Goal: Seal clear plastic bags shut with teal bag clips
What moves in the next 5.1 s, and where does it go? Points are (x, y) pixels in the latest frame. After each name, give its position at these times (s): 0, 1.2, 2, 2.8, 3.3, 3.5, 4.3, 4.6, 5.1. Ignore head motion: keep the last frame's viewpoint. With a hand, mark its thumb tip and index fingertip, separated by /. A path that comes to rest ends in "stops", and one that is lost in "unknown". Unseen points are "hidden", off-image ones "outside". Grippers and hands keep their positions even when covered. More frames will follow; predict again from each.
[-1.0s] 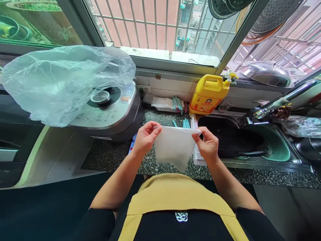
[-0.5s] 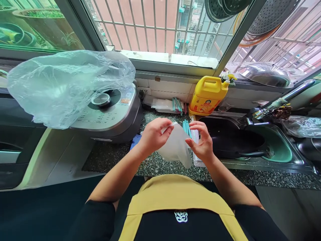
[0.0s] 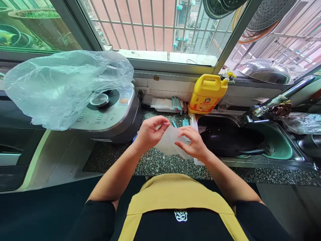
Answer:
clear plastic bag: (172, 141) (171, 142) (167, 145) (164, 144) (171, 131) (170, 134) (168, 145) (162, 144) (166, 154)
left hand: (169, 124)/(169, 127) (162, 122)/(159, 116) (168, 131)/(166, 135) (170, 131)/(166, 135) (160, 128)/(157, 131) (162, 128)/(159, 130) (166, 127)/(162, 132) (167, 129)/(164, 133) (178, 137)/(177, 138)
right hand: (175, 141)/(178, 139) (179, 134)/(181, 138) (182, 133)/(183, 131) (175, 131)/(180, 133) (191, 123)/(193, 123) (190, 126)/(191, 126) (177, 139)/(179, 139) (178, 145)/(178, 149) (176, 142)/(178, 144)

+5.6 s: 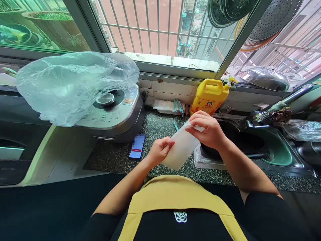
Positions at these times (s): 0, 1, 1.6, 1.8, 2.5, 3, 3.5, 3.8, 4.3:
clear plastic bag: (181, 146) (177, 154) (170, 149) (170, 148) (172, 151) (176, 153) (172, 147) (169, 147) (176, 142)
left hand: (176, 142)/(170, 150) (176, 148)/(174, 142) (170, 133)/(170, 135) (166, 130)/(167, 134) (156, 125)/(155, 128) (163, 128)/(161, 131) (159, 128)/(159, 131) (162, 130)/(163, 135) (168, 138)/(165, 146)
right hand: (185, 128)/(189, 132) (174, 135)/(180, 138) (174, 136)/(178, 138) (177, 133)/(179, 136) (185, 136)/(184, 133) (179, 129)/(176, 132) (184, 132)/(183, 123) (181, 132)/(181, 130) (184, 123)/(188, 130)

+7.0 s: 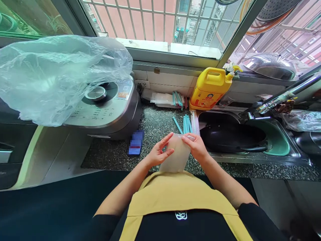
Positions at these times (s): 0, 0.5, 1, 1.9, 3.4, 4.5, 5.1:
clear plastic bag: (176, 153) (174, 152) (170, 148) (158, 149) (169, 147) (166, 150) (167, 151)
teal bag clip: (178, 125) (178, 125) (178, 125) (177, 125) (177, 135) (175, 136) (174, 137)
left hand: (173, 149)/(175, 135) (170, 147)/(177, 149) (165, 144)/(172, 145) (156, 144)/(162, 142) (166, 138)/(168, 135) (160, 133)/(165, 140) (161, 134)/(165, 140)
right hand: (182, 137)/(182, 141) (183, 136)/(183, 139) (178, 138)/(177, 142) (178, 130)/(179, 129) (188, 138)/(185, 136) (186, 138)/(183, 136) (186, 138)/(182, 137)

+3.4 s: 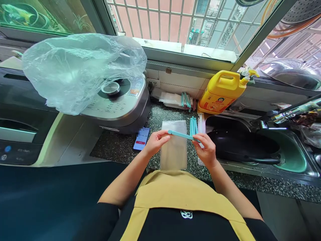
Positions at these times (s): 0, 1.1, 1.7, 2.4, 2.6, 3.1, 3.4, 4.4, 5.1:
clear plastic bag: (174, 147) (171, 149) (171, 150) (172, 152) (172, 152) (172, 153) (172, 153) (169, 147) (173, 141)
teal bag clip: (183, 136) (180, 137) (180, 137) (179, 138) (179, 138) (181, 138) (184, 139) (203, 137) (211, 128)
left hand: (172, 137)/(174, 134) (167, 131)/(171, 139) (167, 132)/(170, 140) (167, 134)/(169, 140) (167, 135)/(169, 140) (167, 135)/(169, 140) (166, 135)/(168, 139) (163, 127)/(165, 133) (171, 138)/(175, 132)
right hand: (193, 140)/(191, 137) (192, 140)/(189, 138) (191, 140)/(188, 138) (191, 140)/(188, 139) (191, 141)/(188, 140) (194, 142)/(192, 139) (199, 143)/(196, 140) (207, 137)/(206, 135) (211, 128)/(211, 126)

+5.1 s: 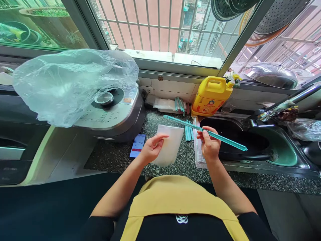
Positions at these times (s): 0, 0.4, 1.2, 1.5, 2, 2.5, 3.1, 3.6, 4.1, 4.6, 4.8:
clear plastic bag: (168, 145) (173, 146) (173, 148) (171, 148) (170, 150) (171, 154) (170, 152) (170, 154) (170, 153) stops
teal bag clip: (204, 131) (195, 135) (193, 136) (193, 137) (190, 138) stops
left hand: (165, 143)/(169, 136) (171, 143)/(170, 126) (171, 135)/(169, 137) (168, 133)/(165, 138) (168, 136)/(164, 143) (168, 137)/(167, 139) (165, 137)/(164, 138) (168, 142)/(168, 144) (156, 136)/(158, 140) (159, 134)/(163, 136) (168, 136)/(169, 136)
right hand: (203, 130)/(203, 128) (193, 135)/(191, 133) (188, 135)/(189, 135) (188, 136)/(189, 135) (184, 137)/(186, 137) (185, 139)/(186, 139) (185, 142)/(186, 136) (183, 139)/(184, 139) stops

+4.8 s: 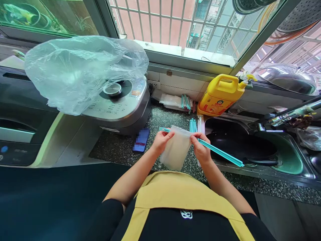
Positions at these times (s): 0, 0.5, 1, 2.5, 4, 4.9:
teal bag clip: (197, 139) (195, 136) (185, 141) (179, 135) (179, 140) (180, 132)
left hand: (175, 132)/(174, 133) (171, 130)/(169, 132) (172, 132)/(169, 134) (168, 138)/(166, 136) (171, 136)/(171, 137) (175, 143)/(171, 149)
right hand: (190, 136)/(191, 136) (194, 140)/(194, 135) (193, 142)/(192, 136) (194, 136)/(192, 136) (190, 142)/(190, 145) (189, 134)/(191, 137)

